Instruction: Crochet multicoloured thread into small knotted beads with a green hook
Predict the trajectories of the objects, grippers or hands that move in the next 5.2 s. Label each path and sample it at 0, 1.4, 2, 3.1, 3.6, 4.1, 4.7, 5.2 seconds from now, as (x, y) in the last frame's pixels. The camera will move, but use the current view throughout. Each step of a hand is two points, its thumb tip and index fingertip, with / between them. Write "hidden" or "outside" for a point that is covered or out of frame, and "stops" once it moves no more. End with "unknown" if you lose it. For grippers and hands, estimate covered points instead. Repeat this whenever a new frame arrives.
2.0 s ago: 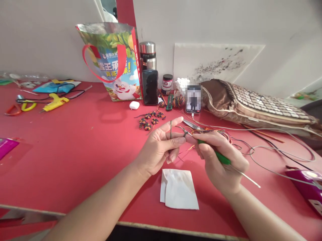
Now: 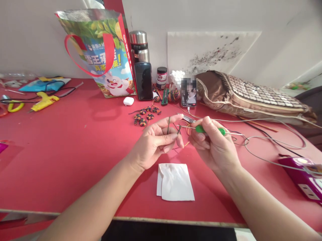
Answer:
green-handled crochet hook: (211, 131) (205, 153) (204, 155) (210, 150) (213, 145) (219, 140) (213, 138) (202, 134)
multicoloured thread with crocheted knot: (179, 133) (176, 131) (177, 133) (173, 129) (170, 130) (172, 139) (173, 148) (174, 131)
left hand: (183, 134)/(188, 118) (180, 130)/(173, 103) (179, 133)/(177, 103) (173, 132)/(177, 103) (169, 134)/(180, 102) (169, 144)/(199, 120) (169, 148)/(203, 127) (177, 134)/(185, 113)
right hand: (204, 116)/(193, 127) (185, 140)/(178, 136) (184, 142)/(177, 135) (188, 143)/(187, 135) (195, 140)/(190, 135) (206, 139)/(197, 137) (206, 137)/(196, 141) (196, 125)/(189, 129)

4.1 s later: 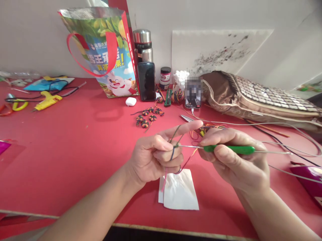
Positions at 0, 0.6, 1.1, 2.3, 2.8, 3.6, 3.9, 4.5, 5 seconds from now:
green-handled crochet hook: (230, 149) (223, 147) (209, 140) (204, 158) (213, 158) (213, 149) (215, 146) (226, 147) (216, 141)
multicoloured thread with crocheted knot: (176, 145) (178, 154) (178, 136) (182, 145) (185, 141) (184, 140) (187, 145) (187, 147) (188, 141)
left hand: (173, 150)/(207, 125) (174, 155)/(210, 132) (181, 139)/(190, 115) (184, 147)/(199, 130) (186, 141)/(198, 126) (184, 140)/(194, 117) (185, 143)/(197, 120) (188, 142)/(200, 125) (189, 143)/(198, 119)
right hand: (216, 147)/(205, 144) (216, 145)/(204, 148) (203, 130)/(195, 133) (180, 151)/(178, 145) (190, 141)/(188, 144) (194, 143)/(193, 141) (205, 142)/(199, 145) (212, 143)/(208, 147) (209, 135)/(203, 139)

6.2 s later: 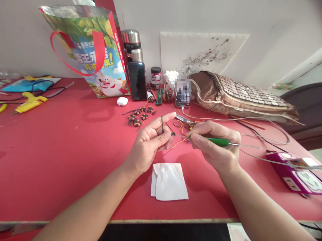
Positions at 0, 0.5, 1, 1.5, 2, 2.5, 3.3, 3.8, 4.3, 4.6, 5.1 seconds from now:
green-handled crochet hook: (213, 141) (192, 153) (197, 152) (207, 135) (197, 135) (193, 134) (197, 134) (196, 136) (196, 137) stops
left hand: (175, 131)/(178, 115) (175, 127)/(174, 109) (172, 128)/(176, 113) (170, 132)/(181, 123) (175, 133)/(184, 121) (171, 130)/(176, 109) (174, 127)/(178, 124) (176, 127)/(175, 125) (177, 129)/(172, 126) (176, 131)/(172, 126) (177, 128)/(172, 116)
right hand: (190, 135)/(190, 140) (177, 141)/(173, 135) (179, 139)/(176, 139) (187, 131)/(190, 137) (186, 128)/(186, 136) (182, 126)/(179, 131) (180, 127)/(180, 129) (178, 130)/(177, 130) (175, 131)/(175, 132) stops

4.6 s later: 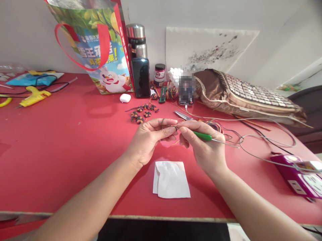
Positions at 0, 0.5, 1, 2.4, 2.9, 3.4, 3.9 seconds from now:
left hand: (181, 128)/(176, 123) (182, 126)/(176, 114) (180, 125)/(176, 113) (179, 125)/(173, 118) (178, 126)/(170, 116) (178, 129)/(173, 116) (176, 126)/(170, 112)

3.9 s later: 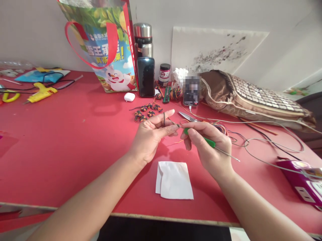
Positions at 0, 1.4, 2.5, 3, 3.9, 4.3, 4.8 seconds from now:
green-handled crochet hook: (203, 139) (196, 136) (197, 136) (195, 138) (197, 139) (197, 139) (202, 134)
left hand: (182, 126)/(176, 111) (180, 123)/(173, 110) (181, 126)/(174, 113) (174, 124)/(171, 114) (182, 129)/(172, 111) (180, 125)/(174, 113) (181, 125)/(173, 110)
right hand: (189, 131)/(184, 127) (184, 126)/(179, 139) (185, 125)/(181, 138) (185, 126)/(182, 137) (183, 129)/(180, 138) (183, 131)/(181, 134) (193, 129)/(188, 127)

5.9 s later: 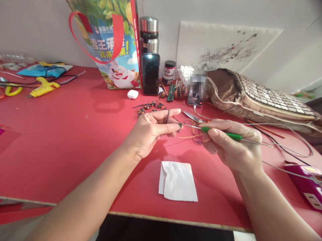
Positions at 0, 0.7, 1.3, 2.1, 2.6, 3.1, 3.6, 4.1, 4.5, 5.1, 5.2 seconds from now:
green-handled crochet hook: (222, 133) (228, 138) (213, 129) (224, 123) (219, 126) (219, 127) (218, 130) (209, 142) (205, 143) (209, 138) (210, 136)
multicoloured thread with crocheted knot: (180, 125) (182, 138) (183, 126) (193, 121) (190, 132) (187, 134) (184, 131) (183, 123) (183, 122) stops
left hand: (184, 126)/(181, 112) (187, 139)/(192, 127) (189, 127)/(185, 114) (201, 122)/(195, 99) (195, 132)/(194, 113) (188, 133)/(192, 119) (186, 130)/(185, 117) (182, 123)/(180, 113) (183, 121)/(179, 109) (182, 123)/(184, 109) (182, 122)/(183, 108)
right hand: (207, 131)/(203, 127) (213, 137)/(207, 136) (206, 123)/(201, 128) (215, 117)/(206, 120) (211, 121)/(206, 130) (206, 124)/(203, 129) (202, 126)/(200, 130) (192, 136)/(186, 127) (190, 136)/(184, 122) (194, 131)/(186, 126) (194, 130)/(187, 125)

